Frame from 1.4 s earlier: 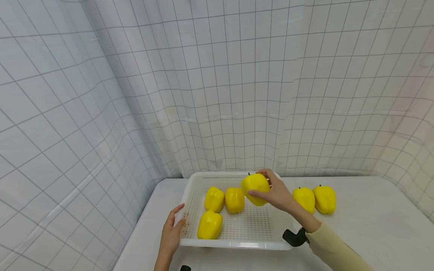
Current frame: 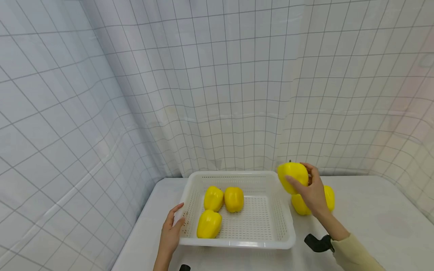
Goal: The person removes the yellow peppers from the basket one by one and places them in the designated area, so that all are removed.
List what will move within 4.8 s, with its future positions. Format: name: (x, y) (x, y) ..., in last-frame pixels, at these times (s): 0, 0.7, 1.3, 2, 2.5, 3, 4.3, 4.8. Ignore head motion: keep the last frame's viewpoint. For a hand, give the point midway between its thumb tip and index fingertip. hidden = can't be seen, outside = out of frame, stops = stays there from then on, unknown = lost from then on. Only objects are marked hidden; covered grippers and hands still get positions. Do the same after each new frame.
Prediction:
yellow bell pepper: (293, 178) (321, 176) (339, 182) (348, 191) (347, 194) (347, 197) stops
right hand: (288, 170) (317, 170) (335, 176) (344, 186) (345, 190) (344, 192) stops

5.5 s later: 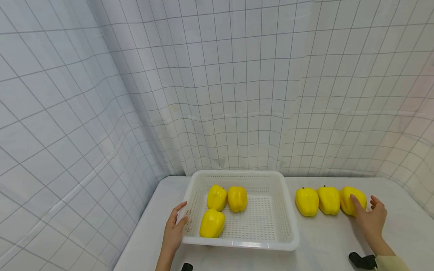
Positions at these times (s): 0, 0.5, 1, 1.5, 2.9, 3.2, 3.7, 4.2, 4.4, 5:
right hand: (357, 196) (350, 189) (331, 182) (311, 181) (259, 184) (250, 184) (240, 183) (233, 189) (232, 191) (229, 194)

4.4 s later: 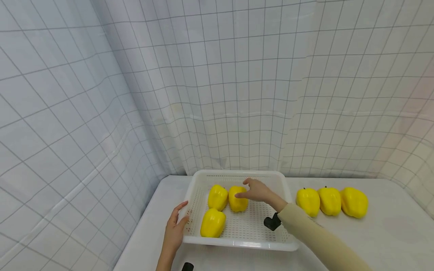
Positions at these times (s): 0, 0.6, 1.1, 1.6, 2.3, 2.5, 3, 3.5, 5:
golden yellow bell pepper: (239, 199) (239, 199) (238, 199) (238, 199) (240, 201) (240, 202) (243, 206) (243, 207) (247, 192)
right hand: (233, 191) (230, 194) (229, 193) (229, 193) (231, 196) (231, 197) (233, 201) (232, 201) (237, 186)

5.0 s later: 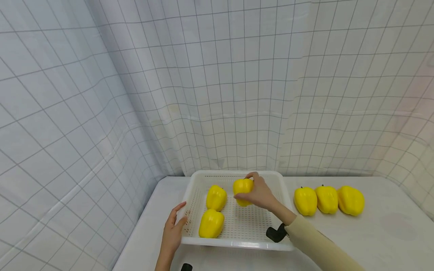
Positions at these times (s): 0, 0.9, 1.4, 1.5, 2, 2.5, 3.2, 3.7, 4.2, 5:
golden yellow bell pepper: (244, 192) (257, 187) (269, 187) (271, 187) (284, 186) (296, 190) (315, 193) (333, 193) (349, 193) (375, 196)
right hand: (235, 187) (247, 181) (259, 181) (262, 181) (275, 180) (287, 183) (308, 187) (327, 187) (342, 187) (369, 191)

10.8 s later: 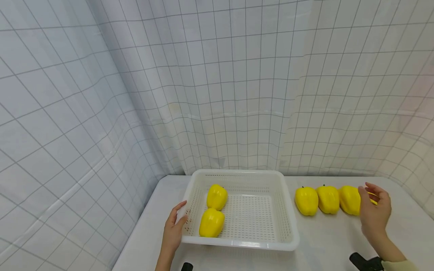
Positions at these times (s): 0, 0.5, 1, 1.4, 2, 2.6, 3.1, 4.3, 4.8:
right hand: (355, 185) (328, 183) (300, 185) (283, 189) (259, 197) (237, 205) (225, 208) (209, 217) (207, 220)

